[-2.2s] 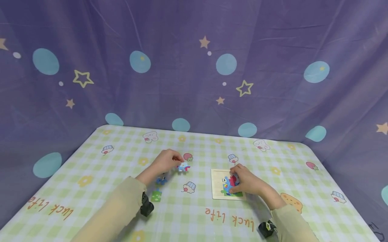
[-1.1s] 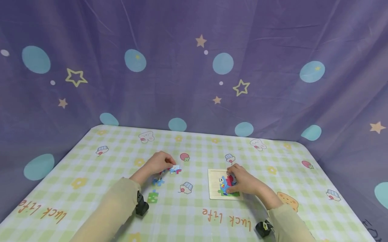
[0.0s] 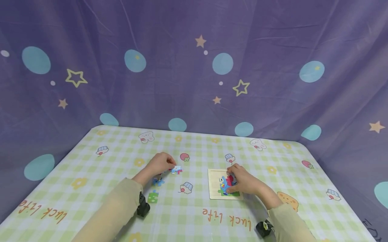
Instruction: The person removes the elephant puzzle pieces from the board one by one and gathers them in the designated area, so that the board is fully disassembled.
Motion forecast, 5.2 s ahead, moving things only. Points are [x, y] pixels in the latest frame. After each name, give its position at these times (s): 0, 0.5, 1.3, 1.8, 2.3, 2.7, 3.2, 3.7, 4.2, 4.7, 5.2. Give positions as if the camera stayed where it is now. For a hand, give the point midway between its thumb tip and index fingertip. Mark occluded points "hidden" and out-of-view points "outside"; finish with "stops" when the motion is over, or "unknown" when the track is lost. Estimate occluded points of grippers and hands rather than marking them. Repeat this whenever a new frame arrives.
left hand: [171, 165] [174, 164] [201, 170] [214, 178] [217, 181] [218, 180] [218, 180] stops

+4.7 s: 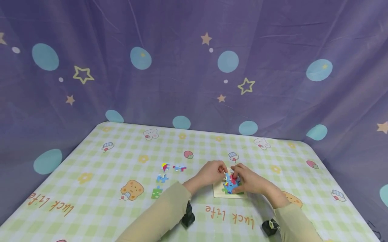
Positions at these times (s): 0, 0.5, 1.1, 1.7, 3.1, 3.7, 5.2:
blue puzzle piece with elephant eye: [228, 178] [228, 178] [215, 177] [198, 177] [179, 176] stops
left hand: [220, 175] [221, 175] [209, 172] [193, 171] [174, 171] [173, 171] [203, 179]

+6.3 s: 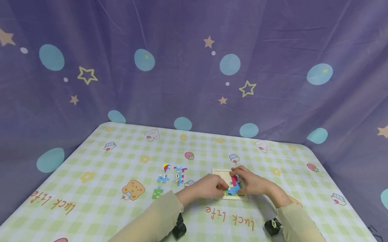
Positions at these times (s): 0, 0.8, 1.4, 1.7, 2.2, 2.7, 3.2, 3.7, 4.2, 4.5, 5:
blue and green puzzle piece: [230, 192] [231, 191] [232, 190] [228, 189] [215, 187] [198, 187] [186, 190] [178, 192] stops
left hand: [222, 192] [222, 190] [222, 188] [220, 186] [208, 182] [192, 183] [179, 186] [172, 188] [171, 188] [172, 188] [185, 187]

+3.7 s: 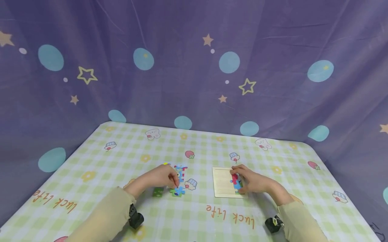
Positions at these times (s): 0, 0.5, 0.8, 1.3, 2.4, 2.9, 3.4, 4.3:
left hand: [172, 187] [171, 187] [173, 187] [185, 186] [225, 176] [228, 175] stops

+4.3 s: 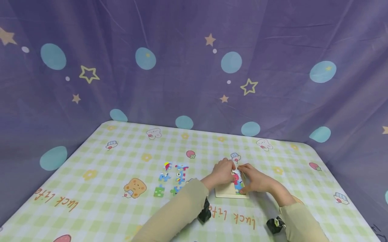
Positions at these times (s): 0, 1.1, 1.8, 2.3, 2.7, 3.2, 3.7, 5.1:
pale blue and red corner puzzle piece: [236, 172] [234, 173] [214, 171] [202, 168] [199, 167] [197, 167] [197, 167] hidden
left hand: [230, 175] [227, 168] [209, 166] [197, 163] [194, 161] [193, 162] [192, 163] [211, 166]

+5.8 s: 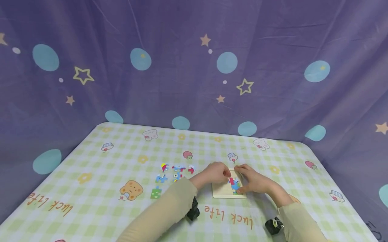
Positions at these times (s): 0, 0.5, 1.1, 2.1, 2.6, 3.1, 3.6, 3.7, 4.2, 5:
red and blue edge puzzle piece: [234, 181] [234, 181] [234, 180] [226, 179] [214, 176] [199, 176] [192, 178] stops
left hand: [225, 179] [226, 179] [227, 178] [220, 175] [208, 172] [194, 172] [187, 173] stops

